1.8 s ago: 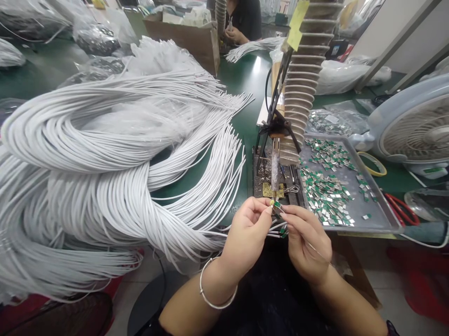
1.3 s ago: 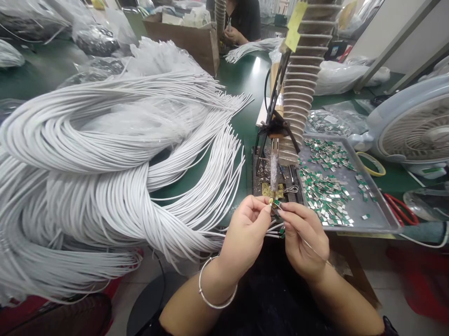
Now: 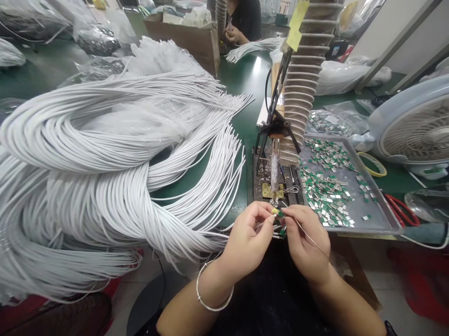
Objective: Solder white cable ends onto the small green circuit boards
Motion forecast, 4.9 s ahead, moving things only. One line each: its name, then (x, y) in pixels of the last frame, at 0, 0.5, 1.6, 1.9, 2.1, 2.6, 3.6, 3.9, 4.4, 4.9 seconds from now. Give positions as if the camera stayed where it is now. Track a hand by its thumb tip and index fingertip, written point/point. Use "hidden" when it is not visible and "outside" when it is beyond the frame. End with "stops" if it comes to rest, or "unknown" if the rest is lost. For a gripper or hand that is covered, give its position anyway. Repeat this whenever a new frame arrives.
thin solder wire: (307, 235) (307, 240) (307, 238) (307, 235) (307, 235) (306, 237) (299, 277) (311, 269) hidden hidden
small green circuit board: (280, 214) (278, 212) (272, 200) (272, 198) (272, 198) (272, 198) hidden hidden hidden hidden
small bunch of white cables: (267, 229) (265, 228) (270, 229) (271, 229) (271, 229) (270, 229) (265, 256) (274, 262) hidden hidden
left hand: (274, 216)/(271, 224) (274, 218)/(277, 224) (273, 209)/(271, 215) (271, 207)/(270, 214) (272, 207)/(270, 213) (271, 209)/(270, 215) (258, 268)/(269, 260) (255, 264)/(262, 259) (225, 201)/(222, 195) (226, 198)/(222, 194)
right hand: (290, 220)/(282, 213) (288, 219)/(281, 215) (286, 220)/(277, 215) (285, 219)/(278, 213) (285, 219)/(278, 214) (285, 220)/(277, 214) (278, 263)/(266, 260) (290, 262)/(282, 258) (301, 255)/(294, 250) (312, 256)/(304, 252)

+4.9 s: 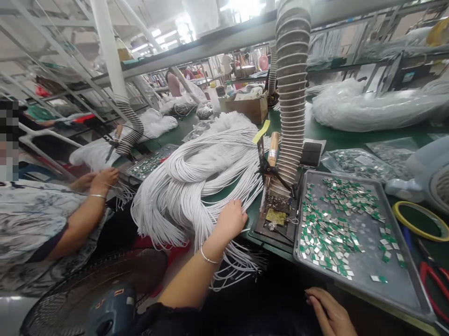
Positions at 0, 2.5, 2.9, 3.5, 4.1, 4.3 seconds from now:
small bunch of white cables: hidden hidden (287, 278) (275, 256) (271, 255) (268, 254)

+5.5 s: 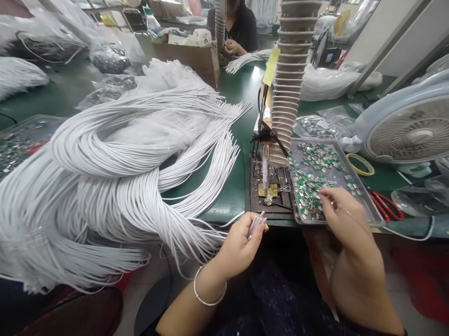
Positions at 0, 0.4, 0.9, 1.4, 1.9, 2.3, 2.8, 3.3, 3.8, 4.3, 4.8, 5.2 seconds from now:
thin solder wire: (349, 214) (343, 212) (328, 217) (301, 227) (298, 225) (297, 224) (293, 227) (294, 228) (292, 227) stops
small bunch of white cables: (255, 224) (256, 223) (259, 218) (255, 215) (252, 216) (252, 217) (250, 214) (250, 211) stops
small green circuit board: hidden hidden (302, 208) (271, 211) (270, 208) (270, 209) (268, 205) (267, 201) stops
left hand: (262, 224)/(263, 230) (265, 220)/(263, 225) (267, 214)/(261, 220) (264, 210)/(267, 215) (267, 209)/(266, 213) (266, 211)/(262, 222) (265, 207)/(264, 211) (264, 205)/(264, 210) (264, 204)/(263, 208) stops
right hand: (322, 197)/(317, 196) (317, 197)/(315, 200) (303, 206)/(302, 207) (279, 215)/(275, 211) (275, 213)/(274, 212) (274, 213)/(273, 212) (283, 217)/(275, 204) (281, 218)/(273, 212) (278, 215)/(270, 209) stops

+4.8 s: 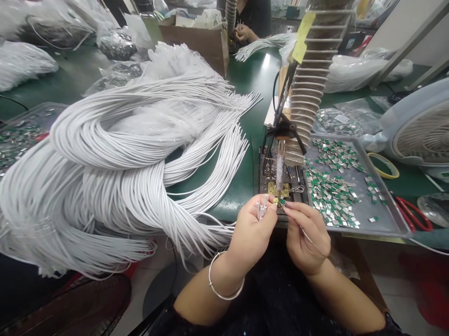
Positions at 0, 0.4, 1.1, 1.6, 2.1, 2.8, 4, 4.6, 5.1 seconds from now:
thin solder wire: (307, 235) (306, 234) (306, 233) (311, 231) (307, 238) (310, 228) (309, 229) (317, 247) (359, 208)
small bunch of white cables: (261, 209) (261, 210) (261, 210) (263, 216) (261, 220) (259, 209) (262, 211) (251, 230) (256, 228)
small green circuit board: (282, 202) (281, 203) (282, 202) (282, 211) (280, 211) (275, 197) (276, 197) hidden hidden
left hand: (276, 203)/(275, 207) (274, 204)/(275, 207) (277, 203)/(276, 207) (278, 212)/(277, 217) (277, 218)/(276, 225) (273, 206)/(271, 211) (275, 207)/(274, 212) (261, 221)/(269, 228) (260, 238)/(266, 238)
right hand: (291, 217)/(283, 210) (290, 217)/(283, 211) (290, 217)/(282, 210) (294, 217)/(286, 210) (291, 221)/(281, 210) (290, 216)/(283, 211) (293, 216)/(284, 211) (299, 234)/(289, 227) (333, 194)/(326, 191)

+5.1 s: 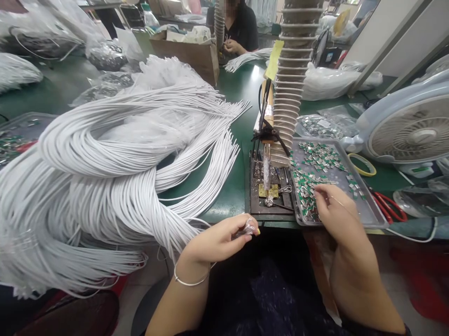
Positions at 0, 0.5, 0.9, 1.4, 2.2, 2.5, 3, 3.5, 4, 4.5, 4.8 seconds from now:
thin solder wire: (341, 203) (333, 200) (331, 201) (323, 210) (306, 230) (303, 227) (299, 225) (299, 228) (298, 236) (296, 232) (295, 230)
small bunch of white cables: (247, 229) (251, 223) (251, 219) (250, 217) (257, 218) (256, 217) (254, 215) (253, 218) (251, 210) (252, 208) (251, 206)
small green circuit board: hidden hidden hidden (310, 193) (276, 215) (274, 214) (270, 211) (271, 212) (268, 207) (269, 203) (269, 202)
left hand: (252, 238)/(257, 238) (258, 229)/(257, 232) (262, 224)/(262, 225) (263, 220)/(258, 218) (265, 217)/(267, 221) (264, 214)/(267, 220) (265, 212)/(268, 220) (265, 213)/(268, 218) (265, 208)/(267, 214) (266, 207)/(268, 210) (266, 205)/(268, 208)
right hand: (318, 192)/(312, 190) (312, 192)/(307, 191) (308, 192)/(305, 192) (313, 197)/(306, 193) (284, 221)/(281, 219) (281, 219)/(279, 213) (277, 217)/(274, 214) (278, 219)/(274, 212) (286, 227)/(279, 217) (282, 220)/(272, 213) (281, 217)/(271, 211)

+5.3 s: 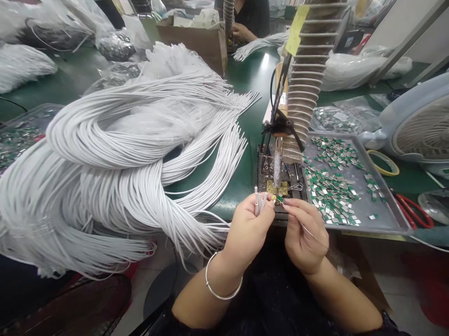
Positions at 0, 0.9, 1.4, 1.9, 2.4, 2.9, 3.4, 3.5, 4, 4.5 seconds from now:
thin solder wire: (307, 230) (305, 228) (307, 229) (311, 225) (303, 236) (307, 220) (305, 220) (304, 219) (304, 219) (307, 224)
small bunch of white cables: (260, 202) (260, 201) (260, 204) (261, 216) (258, 213) (255, 206) (257, 200) (258, 200) (259, 200) (259, 205)
small green circuit board: (280, 199) (280, 198) (279, 201) (280, 212) (275, 211) (273, 202) (273, 195) (274, 195) (275, 195) (275, 199)
left hand: (276, 202)/(275, 205) (274, 201)/(275, 205) (274, 202)/(275, 206) (274, 215)/(273, 219) (273, 215)/(272, 223) (271, 207)/(270, 214) (272, 201)/(271, 206) (272, 200)/(271, 205) (273, 200)/(272, 204) (273, 205)/(273, 209)

